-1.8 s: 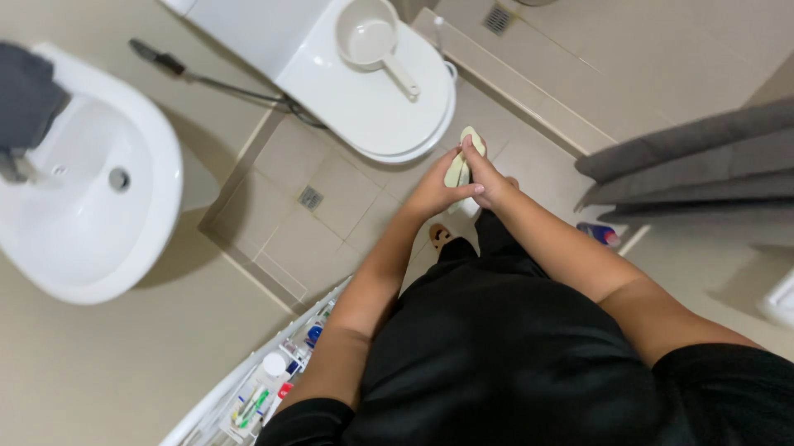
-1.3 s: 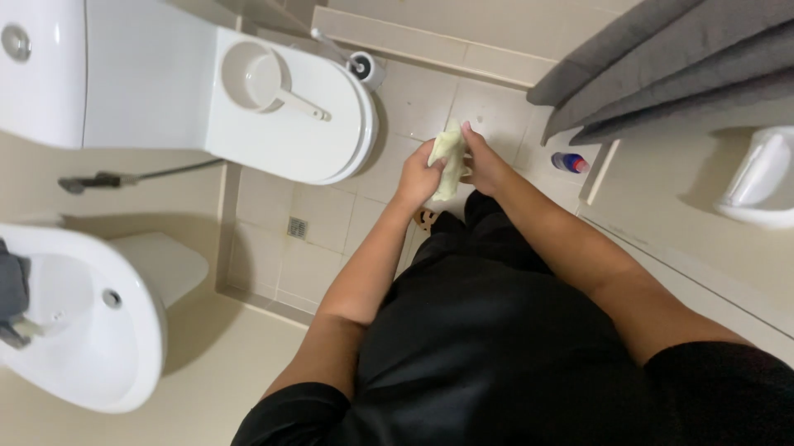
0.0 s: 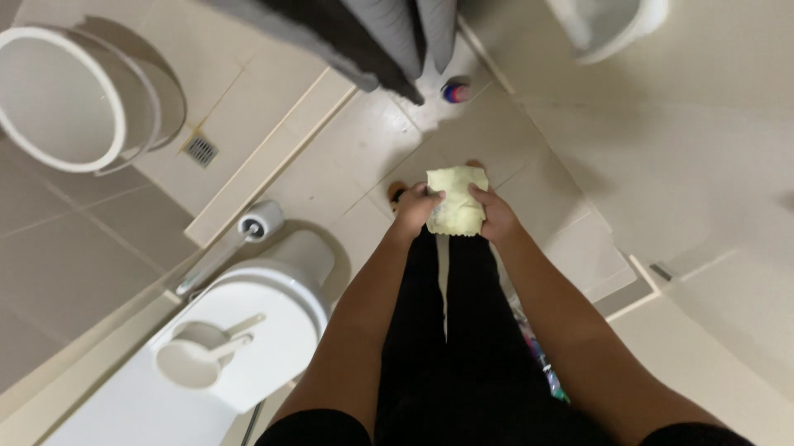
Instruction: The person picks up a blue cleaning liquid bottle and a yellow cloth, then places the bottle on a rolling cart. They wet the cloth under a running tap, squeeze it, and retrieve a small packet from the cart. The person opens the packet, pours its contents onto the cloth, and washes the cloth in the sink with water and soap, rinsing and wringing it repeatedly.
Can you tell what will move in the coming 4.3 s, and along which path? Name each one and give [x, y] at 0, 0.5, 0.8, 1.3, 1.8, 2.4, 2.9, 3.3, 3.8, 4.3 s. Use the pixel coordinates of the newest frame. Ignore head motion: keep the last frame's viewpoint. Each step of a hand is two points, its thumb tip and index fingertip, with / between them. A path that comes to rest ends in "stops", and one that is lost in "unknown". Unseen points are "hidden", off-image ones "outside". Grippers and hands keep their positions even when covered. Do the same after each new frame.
pale yellow cloth: [455, 201] [494, 135] [491, 133] [507, 132] [511, 135] [276, 158] [226, 88] [292, 85] [280, 124] outside
blue cleaner bottle with red cap: [455, 92] [455, 92] [455, 92] [454, 117] [425, 126] [406, 147] [375, 124] [375, 116] [363, 140] [336, 256]
left hand: [443, 192]/[437, 191] [458, 123]/[445, 107] [455, 113]/[448, 77] [465, 120]/[448, 97] [432, 122]/[410, 108] [226, 197]/[274, 97] [373, 181]/[215, 125] [392, 146]/[186, 81] [356, 235]/[281, 210] [194, 407]/[285, 315]
right hand: [469, 183]/[465, 175] [503, 123]/[504, 119] [501, 127]/[502, 121] [525, 130]/[520, 118] [536, 134]/[519, 121] [290, 197]/[246, 50] [206, 76]/[163, 18] [345, 192]/[176, 56] [253, 135]/[217, 99] outside

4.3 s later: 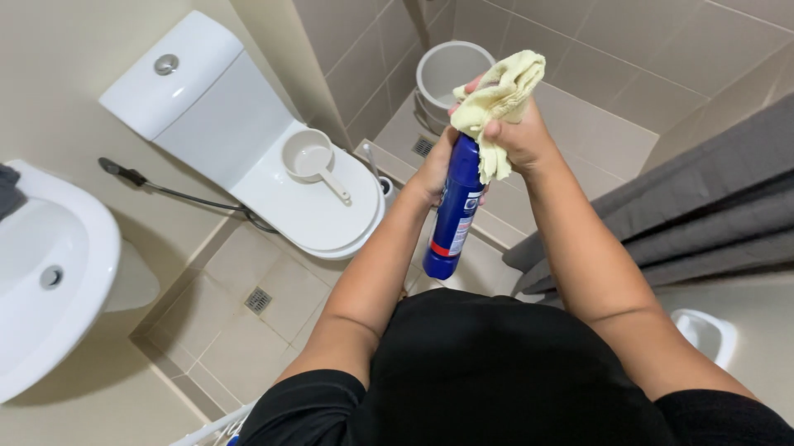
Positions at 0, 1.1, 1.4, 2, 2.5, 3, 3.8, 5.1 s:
pale yellow cloth: [499, 104] [324, 84] [322, 41] [301, 84] [316, 66] [279, 88] [279, 108] [277, 96]
blue cleaner bottle with red cap: [458, 198] [326, 121] [323, 110] [275, 93] [281, 101] [240, 86] [232, 109] [225, 75]
left hand: [455, 118]/[488, 156] [284, 78]/[283, 92] [309, 85]/[292, 75] [277, 78]/[247, 75] [271, 80]/[249, 71] [237, 68]/[210, 63] [199, 88]/[177, 73] [231, 84]/[198, 96]
right hand: [483, 133]/[471, 87] [304, 112]/[308, 59] [304, 43]/[305, 28] [280, 85]/[271, 56] [296, 55]/[296, 65] [260, 73]/[246, 57] [266, 120]/[250, 105] [261, 79]/[248, 92]

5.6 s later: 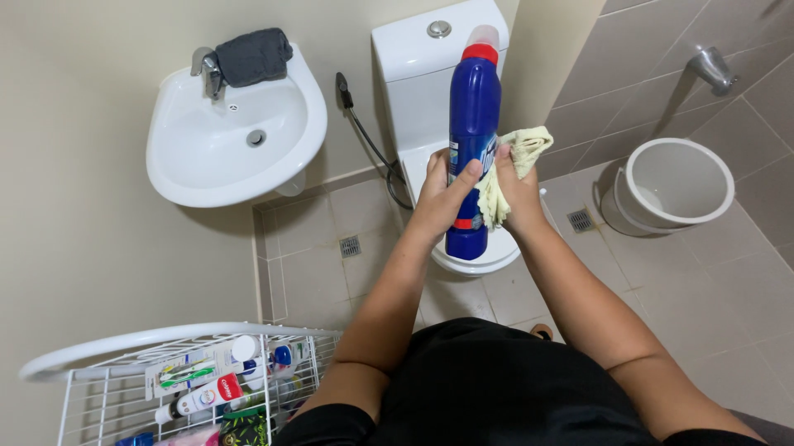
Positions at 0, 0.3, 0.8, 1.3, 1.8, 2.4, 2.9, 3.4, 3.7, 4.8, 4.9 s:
pale yellow cloth: [510, 167] [504, 152] [507, 143] [466, 210] [487, 211] [486, 217] [476, 219] [413, 296] [385, 366] [347, 383] [341, 383]
blue cleaner bottle with red cap: [473, 146] [476, 152] [469, 165] [430, 138] [418, 140] [422, 149] [392, 201] [354, 300] [343, 375] [303, 417] [298, 415]
left hand: [478, 166]/[469, 147] [473, 162]/[460, 137] [463, 180]/[465, 159] [429, 153]/[420, 136] [446, 163]/[419, 136] [452, 171]/[429, 144] [402, 192]/[388, 188] [378, 298]/[355, 301] [363, 377]/[331, 376] [322, 413]/[293, 411] [317, 410]/[287, 408]
right hand: [498, 145]/[492, 137] [473, 129]/[483, 114] [482, 119]/[484, 105] [425, 224]/[459, 152] [505, 165]/[469, 171] [493, 169]/[461, 170] [461, 199]/[446, 206] [393, 282]/[394, 292] [354, 350]/[359, 362] [325, 380]/[333, 387] [320, 383]/[328, 389]

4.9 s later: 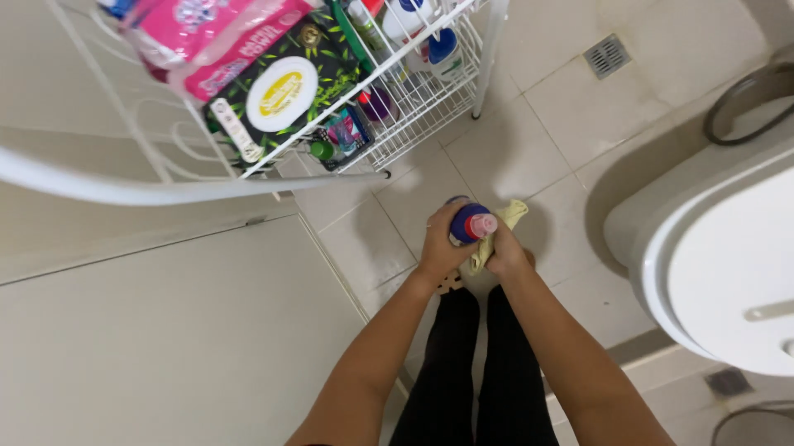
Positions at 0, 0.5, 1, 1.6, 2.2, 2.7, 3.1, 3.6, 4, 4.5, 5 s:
pale yellow cloth: [496, 233] [473, 174] [441, 159] [459, 172] [533, 249] outside hidden hidden hidden hidden outside
blue cleaner bottle with red cap: [468, 223] [442, 163] [413, 129] [408, 106] hidden hidden hidden hidden hidden hidden hidden
left hand: [482, 242]/[468, 201] [452, 187]/[437, 154] [423, 126]/[413, 122] [429, 152]/[411, 140] [514, 227]/[495, 213] outside unknown
right hand: [488, 207]/[476, 216] [468, 155]/[456, 158] [444, 137]/[433, 140] [455, 152]/[451, 156] [542, 211]/[519, 213] outside unknown

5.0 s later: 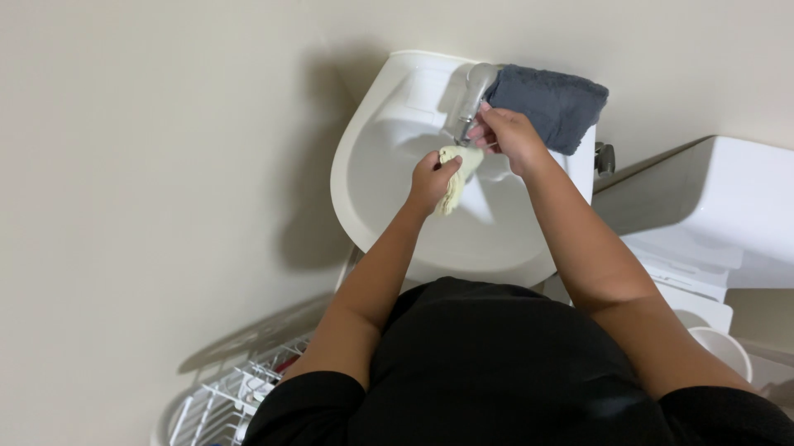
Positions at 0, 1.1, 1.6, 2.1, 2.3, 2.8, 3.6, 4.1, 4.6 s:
pale yellow cloth: [458, 175] [452, 217] [455, 218] [450, 223] [445, 230] stops
chrome tap lever: [476, 88] [462, 123] [456, 122] [445, 118] [443, 125] stops
left hand: [462, 157]/[452, 166] [440, 191]/[450, 195] [441, 192]/[450, 199] [442, 195]/[451, 200] [438, 196]/[441, 201] [431, 209]/[428, 215] [446, 215]/[441, 208] [423, 209]/[425, 213] [437, 200]/[441, 208]
right hand: [483, 104]/[475, 120] [478, 157]/[456, 176] [462, 142]/[460, 162] [471, 140]/[457, 169] [476, 193]/[472, 203] [448, 214]/[456, 206] [467, 207]/[462, 210] [456, 216]/[456, 216] [448, 208]/[452, 213]

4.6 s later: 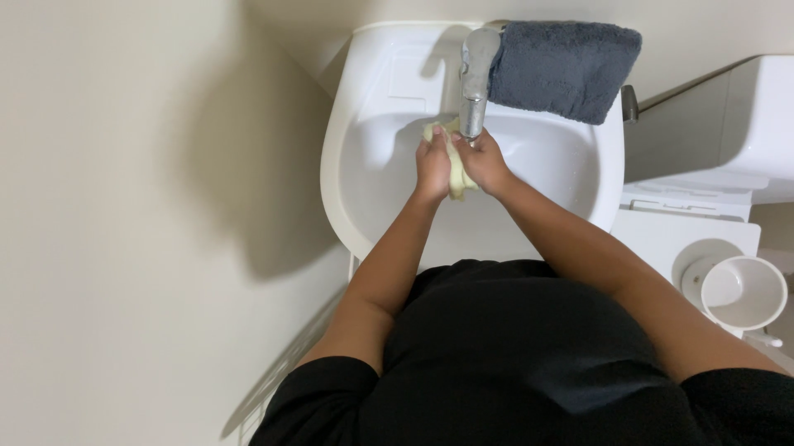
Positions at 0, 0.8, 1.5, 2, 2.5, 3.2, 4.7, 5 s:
pale yellow cloth: [455, 161] [459, 152] [458, 159] [470, 165] [462, 172] [456, 173] [459, 170] [467, 177]
left hand: [437, 126]/[442, 133] [451, 137]/[453, 137] [439, 140]/[450, 139] [487, 147]/[466, 131] [434, 137]/[441, 138] [446, 144]/[444, 144] [422, 138]/[424, 142] [439, 145]/[443, 145]
right hand: [452, 135]/[457, 139] [493, 120]/[481, 138] [459, 142]/[462, 132] [473, 134]/[461, 157] [468, 147]/[459, 161] [465, 169]/[467, 161] [464, 171]/[474, 148] [458, 176]/[456, 157]

